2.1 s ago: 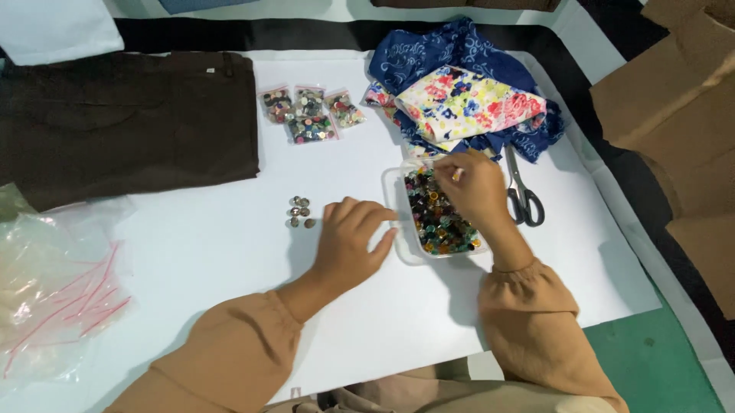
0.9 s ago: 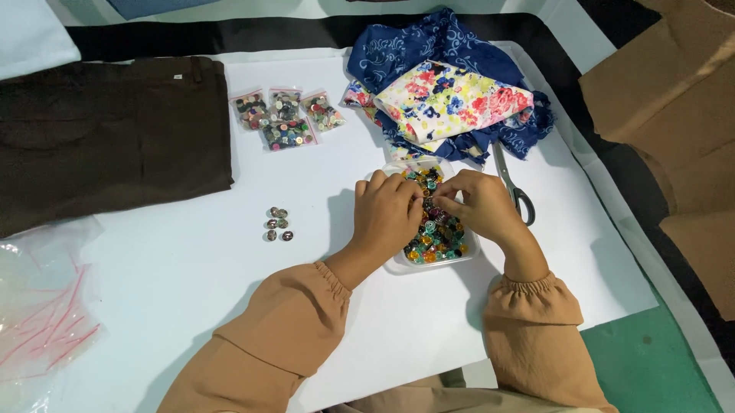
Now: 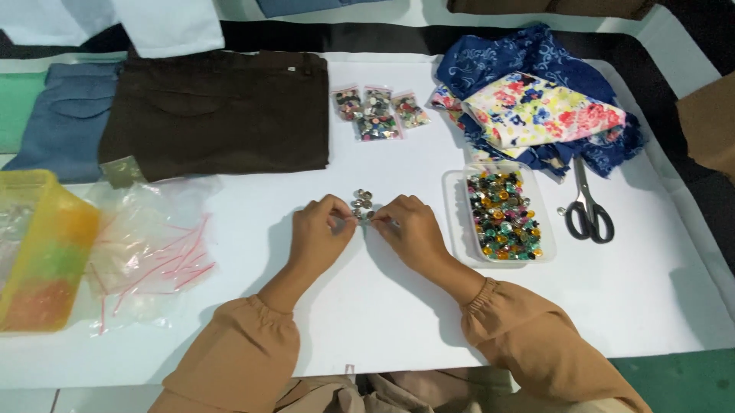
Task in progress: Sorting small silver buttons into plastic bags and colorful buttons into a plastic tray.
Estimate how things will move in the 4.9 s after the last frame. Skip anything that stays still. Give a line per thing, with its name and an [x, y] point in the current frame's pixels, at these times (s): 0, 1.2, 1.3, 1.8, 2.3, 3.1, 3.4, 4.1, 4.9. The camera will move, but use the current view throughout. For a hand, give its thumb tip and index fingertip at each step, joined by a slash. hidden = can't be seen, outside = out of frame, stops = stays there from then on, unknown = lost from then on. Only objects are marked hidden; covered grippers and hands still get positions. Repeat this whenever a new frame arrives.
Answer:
small clear zip bag: hidden [121, 241] [117, 241] [101, 230] [197, 162] [287, 168] [286, 174] [298, 197] [294, 201]
left hand: [353, 223]/[348, 217] [112, 259]/[100, 236] [106, 256]/[99, 239] [111, 242]/[76, 229] [197, 185]/[195, 184] [280, 176]/[280, 169] [286, 180]/[289, 177] [314, 200]/[292, 190] [317, 207]/[302, 180]
right hand: [380, 223]/[377, 220] [144, 248]/[122, 232] [137, 241]/[115, 233] [121, 225]/[113, 216] [229, 169]/[234, 156] [295, 174]/[289, 155] [299, 175]/[292, 152] [314, 195]/[307, 190] [368, 218]/[360, 204]

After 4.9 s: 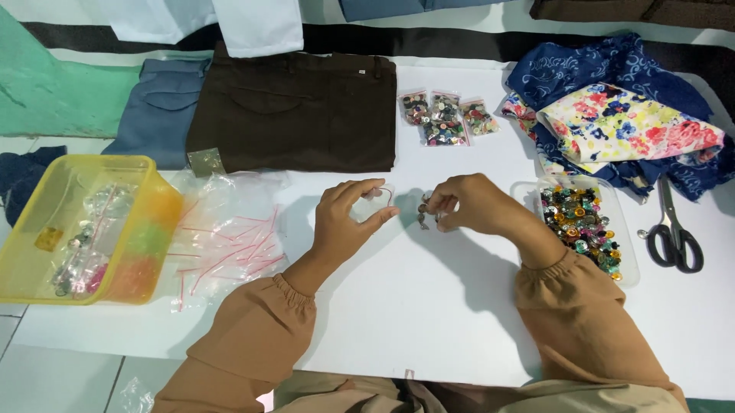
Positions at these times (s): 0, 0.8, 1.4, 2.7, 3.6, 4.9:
small clear zip bag: [372, 203] [376, 205] [391, 217] [380, 208] [390, 209] [378, 210]
left hand: [394, 211]/[382, 183] [399, 214]/[388, 185] [415, 228]/[404, 202] [405, 217]/[392, 188] [413, 221]/[400, 195] [406, 215]/[392, 188]
right hand: [440, 226]/[432, 211] [444, 235]/[437, 228] [409, 215]/[406, 204] [431, 210]/[422, 204] [416, 201]/[408, 191] [438, 203]/[431, 187]

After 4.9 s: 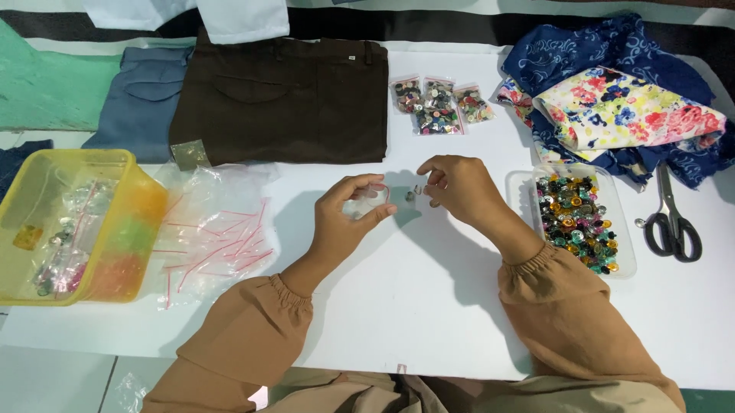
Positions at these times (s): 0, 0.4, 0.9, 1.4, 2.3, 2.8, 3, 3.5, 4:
small clear zip bag: [367, 201] [360, 196] [378, 203] [366, 201] [357, 195] [355, 193] [359, 194] [368, 195] [374, 195]
left hand: [397, 206]/[382, 177] [388, 200]/[372, 174] [408, 216]/[392, 190] [397, 205]/[380, 180] [381, 203]/[366, 172] [380, 199]/[364, 169] [386, 205]/[368, 170] [392, 209]/[374, 170] [389, 212]/[373, 168]
right hand: [431, 193]/[424, 176] [437, 200]/[432, 194] [396, 199]/[388, 190] [415, 183]/[405, 165] [408, 200]/[401, 199] [409, 209]/[404, 203] [399, 186]/[399, 176] [383, 190]/[381, 182] [388, 197]/[391, 188]

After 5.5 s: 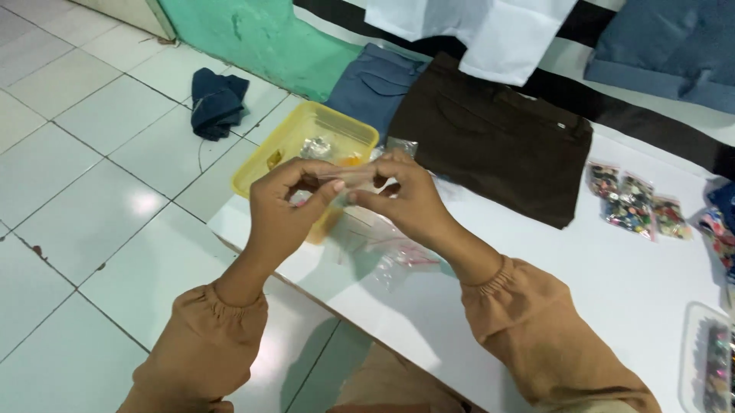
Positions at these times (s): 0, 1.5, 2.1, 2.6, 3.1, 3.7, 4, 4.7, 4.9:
left hand: [344, 181]/[339, 172] [274, 193]/[268, 190] [443, 258]/[437, 238] outside outside outside outside outside outside
right hand: [350, 197]/[359, 181] [304, 212]/[300, 218] [489, 304]/[475, 295] outside outside outside outside outside outside

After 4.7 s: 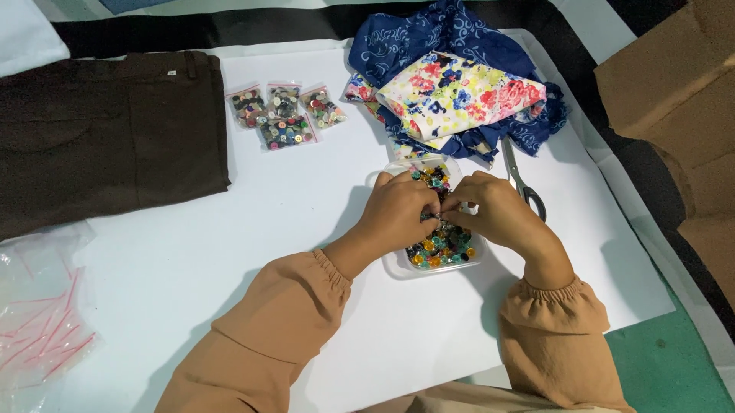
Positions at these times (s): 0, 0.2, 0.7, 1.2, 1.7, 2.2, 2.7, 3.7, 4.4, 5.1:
small dark silver button: hidden hidden hidden hidden [357, 219] [269, 224] [274, 233] stops
left hand: [433, 221]/[432, 216] [433, 212]/[432, 206] [432, 203]/[437, 198] [431, 207]/[432, 198] [353, 237]/[349, 226] [252, 233]/[257, 228] [245, 227]/[252, 212] [429, 220]/[429, 208] [419, 210]/[422, 202] [428, 237]/[427, 223]
right hand: [445, 219]/[438, 208] [445, 209]/[437, 197] [440, 201]/[434, 189] [439, 193]/[430, 182] [366, 223]/[354, 218] [282, 228]/[275, 222] [284, 237]/[274, 227] [449, 213]/[447, 203] [448, 204]/[444, 198] [447, 244]/[446, 225]

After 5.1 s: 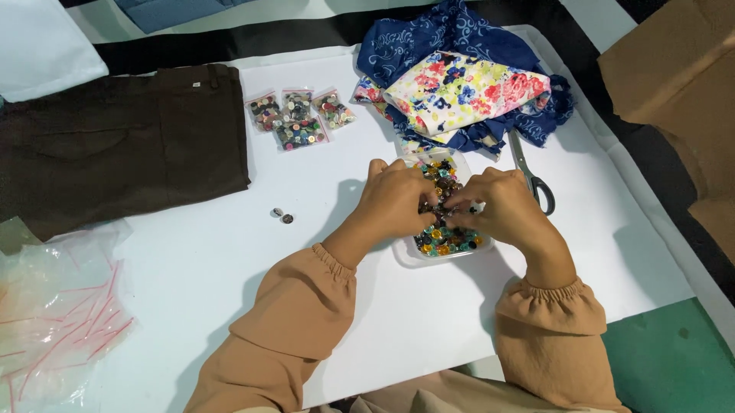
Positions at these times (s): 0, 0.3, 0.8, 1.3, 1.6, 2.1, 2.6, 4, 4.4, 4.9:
small silver button: hidden hidden hidden hidden hidden hidden hidden [350, 201] [273, 225] [266, 227]
left hand: [431, 218]/[430, 206] [429, 219]/[428, 213] [421, 229]/[424, 225] [424, 221]/[428, 220] [419, 224]/[422, 225] [418, 213]/[423, 213] [423, 225]/[423, 221] [346, 205]/[346, 202] [269, 228]/[268, 225] [258, 220]/[255, 201]
right hand: [449, 223]/[447, 205] [443, 224]/[440, 208] [442, 217]/[436, 210] [447, 210]/[442, 201] [436, 233]/[436, 217] [442, 212]/[439, 206] [447, 207]/[443, 199] [410, 200]/[410, 190] [305, 214]/[300, 212] [304, 218]/[298, 214]

